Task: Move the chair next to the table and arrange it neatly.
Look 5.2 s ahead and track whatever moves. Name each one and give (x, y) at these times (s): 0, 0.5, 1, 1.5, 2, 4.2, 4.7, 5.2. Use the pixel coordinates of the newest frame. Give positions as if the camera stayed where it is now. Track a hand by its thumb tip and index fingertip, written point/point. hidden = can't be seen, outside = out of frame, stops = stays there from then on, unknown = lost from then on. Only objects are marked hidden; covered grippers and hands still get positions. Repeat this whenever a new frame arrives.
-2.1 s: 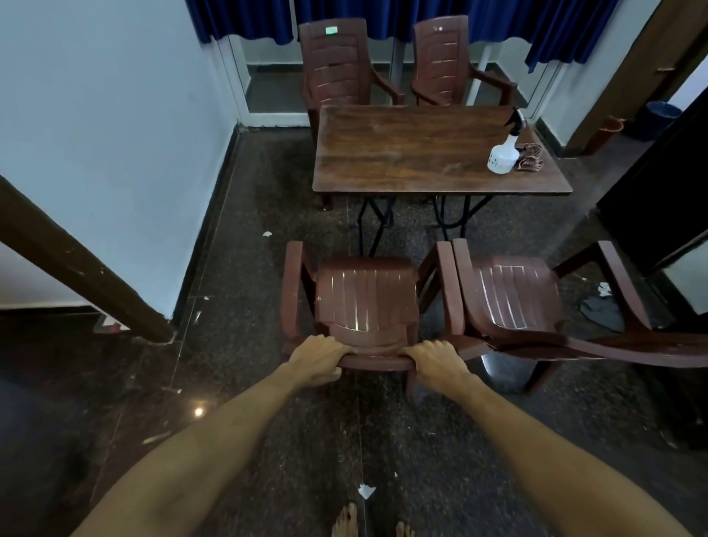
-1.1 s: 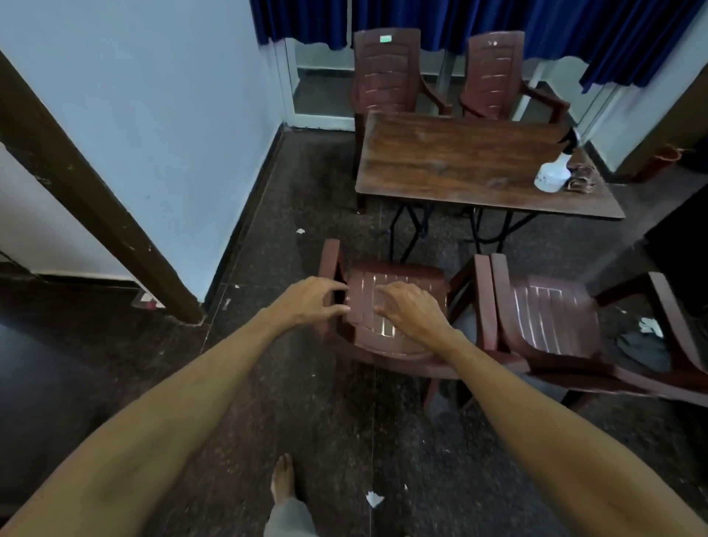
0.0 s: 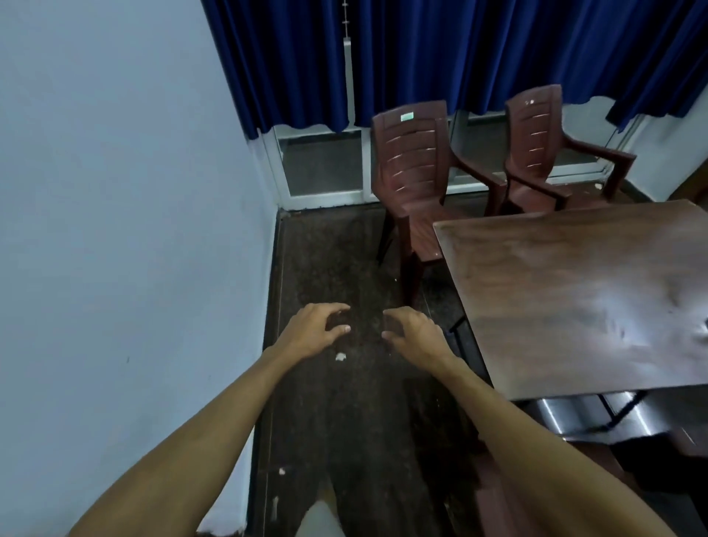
maroon plastic armchair with green sticker: (423, 188) (423, 188) (423, 188) (423, 188) (423, 188) (447, 213) (446, 221) (446, 224)
left hand: (349, 328)/(348, 307) (333, 192)/(338, 181) (348, 129)/(354, 123) (371, 102)/(381, 99) (395, 96)/(405, 95) unknown
right hand: (384, 333)/(385, 310) (360, 197)/(367, 185) (361, 134)/(367, 130) (372, 112)/(382, 110) (384, 101)/(397, 106) (417, 120)/(428, 126) stops

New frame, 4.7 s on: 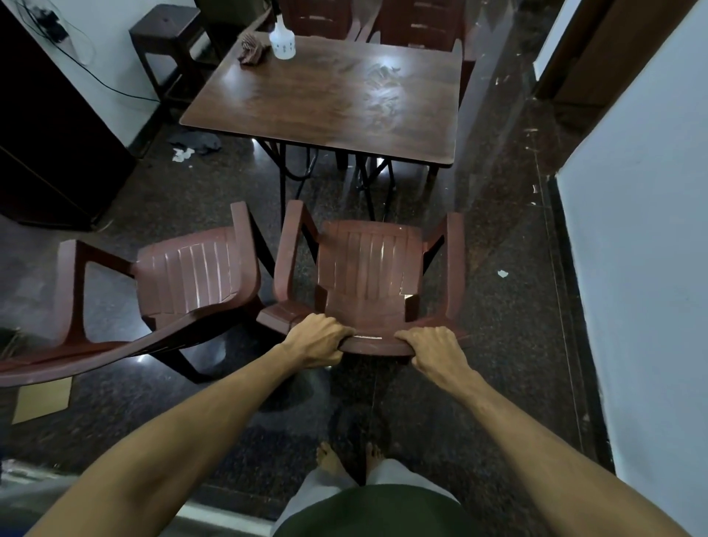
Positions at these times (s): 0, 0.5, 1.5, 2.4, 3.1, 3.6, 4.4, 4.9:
maroon plastic armchair with white mark: (175, 292) (175, 292) (181, 298) (205, 275) (212, 272) (212, 269) (215, 262) (215, 262)
right hand: (418, 352)/(397, 330) (408, 358)/(390, 329) (139, 364)/(132, 335) (124, 335)/(128, 320) (126, 326)/(132, 314) (84, 336)/(119, 311) (13, 207)/(36, 186) (55, 141)/(76, 127)

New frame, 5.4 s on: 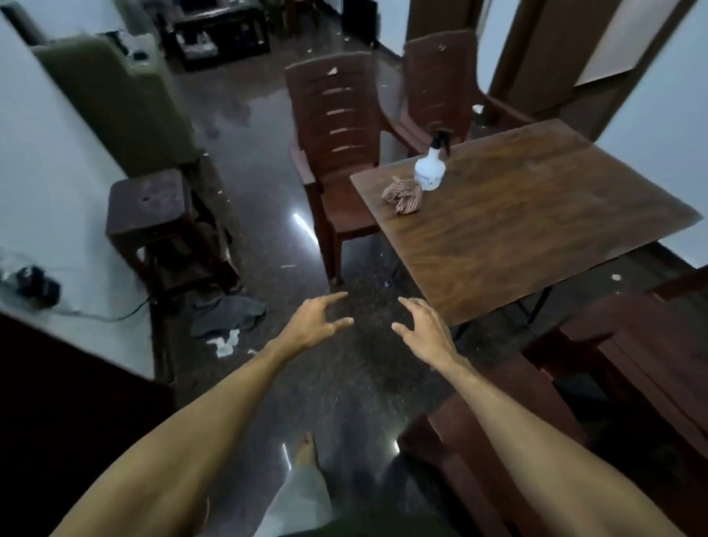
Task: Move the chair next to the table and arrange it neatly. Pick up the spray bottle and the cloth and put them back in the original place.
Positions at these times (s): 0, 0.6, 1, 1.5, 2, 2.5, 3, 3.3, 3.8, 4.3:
white spray bottle: (430, 167) (430, 167) (430, 167) (429, 171) (394, 172) (264, 232) (144, 206) (115, 178) (123, 191) (128, 198)
red checkered cloth: (403, 195) (403, 195) (403, 195) (395, 193) (371, 204) (216, 239) (121, 196) (106, 170) (123, 176) (136, 191)
left hand: (353, 321)/(344, 292) (361, 199)/(369, 183) (393, 156)/(403, 141) (429, 157)/(438, 154) (389, 154)/(400, 159) (251, 216)/(263, 224) (128, 186)/(128, 199) (97, 157)/(96, 171) (113, 176)/(110, 185) (123, 182)/(116, 190)
right hand: (394, 324)/(402, 297) (391, 214)/(407, 203) (394, 185)/(419, 174) (385, 187)/(399, 181) (347, 198)/(371, 191) (202, 221)/(211, 231) (124, 180)/(113, 191) (113, 157)/(99, 165) (126, 164)/(116, 171) (142, 183)/(131, 189)

